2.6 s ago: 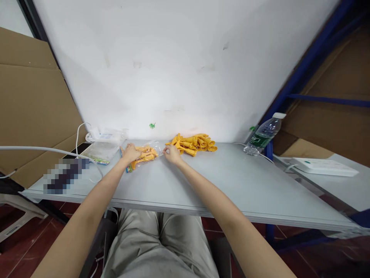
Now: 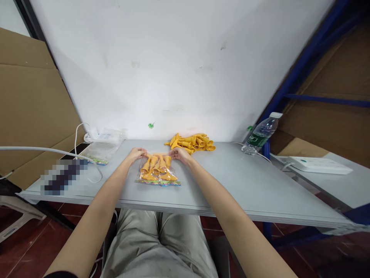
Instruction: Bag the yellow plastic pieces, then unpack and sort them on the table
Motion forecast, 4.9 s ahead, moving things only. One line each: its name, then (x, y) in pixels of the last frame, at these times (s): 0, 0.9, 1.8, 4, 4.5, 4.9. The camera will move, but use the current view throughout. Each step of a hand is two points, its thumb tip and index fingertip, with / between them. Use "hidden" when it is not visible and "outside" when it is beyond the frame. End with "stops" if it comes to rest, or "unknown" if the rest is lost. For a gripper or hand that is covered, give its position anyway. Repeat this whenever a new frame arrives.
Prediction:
clear plastic bag with colorful header: (158, 168) (157, 170) (158, 163) hidden (231, 148) (231, 147)
left hand: (147, 151)/(146, 152) (149, 151)/(147, 144) (139, 149)/(139, 147) (131, 150)/(130, 145) (119, 151)/(115, 150) (113, 152)/(116, 149)
right hand: (171, 151)/(170, 153) (154, 154)/(161, 155) (164, 149)/(168, 150) unknown

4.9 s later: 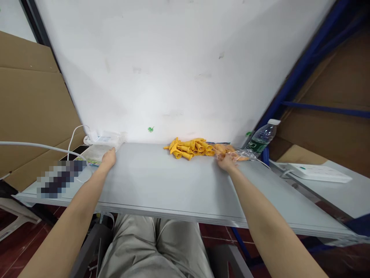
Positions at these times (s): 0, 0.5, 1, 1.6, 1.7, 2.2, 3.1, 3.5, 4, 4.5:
clear plastic bag with colorful header: (103, 151) (120, 135) (134, 152) (135, 151) (134, 151) (134, 151) (135, 152) (135, 154) (150, 156) (152, 156)
yellow plastic horn piece: hidden hidden hidden (185, 155) (184, 155) (183, 152) (166, 160) (165, 158) (161, 162) (152, 159)
left hand: (112, 155)/(115, 152) (120, 147)/(127, 138) (130, 162)/(139, 161) (139, 158)/(139, 155) (139, 158)/(140, 154) (139, 158)/(140, 155) (155, 156)/(151, 154) (154, 156)/(153, 157) (149, 155)/(151, 154) (133, 155)/(135, 153)
right hand: (217, 157)/(225, 152) (216, 158)/(224, 153) (217, 148)/(219, 143) (186, 160)/(186, 153) (186, 160)/(186, 153) (184, 157)/(183, 151) (171, 165)/(170, 161) (171, 163)/(171, 158) (162, 166)/(164, 161) (156, 165)/(158, 161)

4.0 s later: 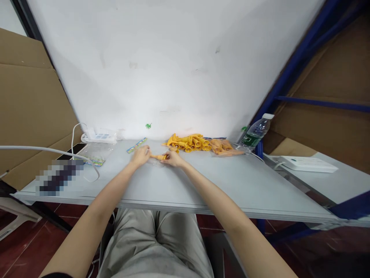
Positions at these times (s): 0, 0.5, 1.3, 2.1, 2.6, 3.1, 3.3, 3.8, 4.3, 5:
yellow plastic horn piece: (159, 158) (151, 156) (149, 158) (141, 157) (141, 158) (141, 158) (141, 160) (141, 161) (140, 160) (137, 159)
yellow plastic horn piece: hidden hidden hidden (173, 148) (178, 145) (160, 153) (154, 153) (148, 152) (143, 150) (138, 149)
left hand: (147, 151)/(149, 150) (132, 152)/(134, 150) (143, 154)/(148, 153) (136, 153)/(139, 151) (136, 153)/(139, 151) (137, 154)/(140, 151) (137, 155)/(140, 152) (137, 155)/(139, 150) (135, 154)/(138, 149) (132, 154)/(133, 149)
right hand: (161, 162)/(162, 157) (154, 161)/(156, 157) (150, 162)/(150, 158) (173, 152)/(174, 151) (181, 148)/(182, 147) (166, 156)/(167, 153) (159, 158)/(159, 154) (152, 157)/(153, 152) (148, 155)/(146, 150) (171, 150)/(171, 149)

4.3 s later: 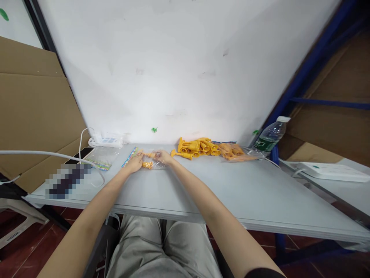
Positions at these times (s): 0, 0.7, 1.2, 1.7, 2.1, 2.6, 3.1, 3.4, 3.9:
yellow plastic horn piece: (182, 154) (176, 155) (185, 160) (189, 158) (175, 161) (170, 157) (169, 158) (165, 157) (158, 158)
left hand: (141, 159)/(144, 154) (137, 159)/(139, 154) (144, 159)/(147, 154) (144, 160)/(145, 154) (149, 155)/(149, 151) (151, 155)/(152, 154) (150, 156)/(151, 156) (148, 155)/(147, 152) (147, 155)/(148, 153)
right hand: (154, 159)/(151, 155) (178, 154)/(177, 154) (188, 168)/(185, 166) (199, 165)/(196, 165) (183, 165)/(181, 166) (177, 161)/(176, 162) (175, 162)/(174, 165) (173, 162)/(172, 164) (166, 159)/(165, 155)

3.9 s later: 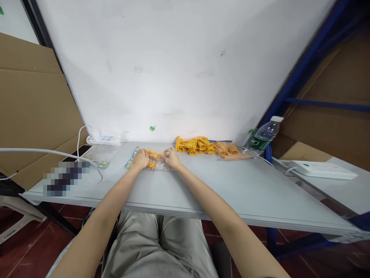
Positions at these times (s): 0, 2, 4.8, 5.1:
yellow plastic horn piece: hidden (175, 158) (152, 154) (152, 154)
right hand: (164, 157)/(163, 153) (175, 162)/(173, 158) (187, 145)/(184, 144) (191, 147)/(189, 146)

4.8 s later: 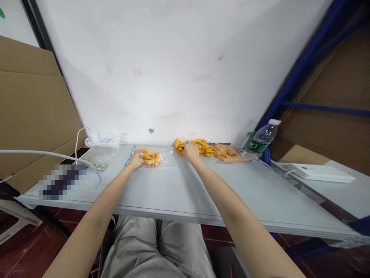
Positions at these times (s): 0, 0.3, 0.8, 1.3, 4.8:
right hand: (186, 148)/(183, 146) (190, 150)/(188, 148) (191, 149)/(189, 146) (187, 140)/(191, 141) unknown

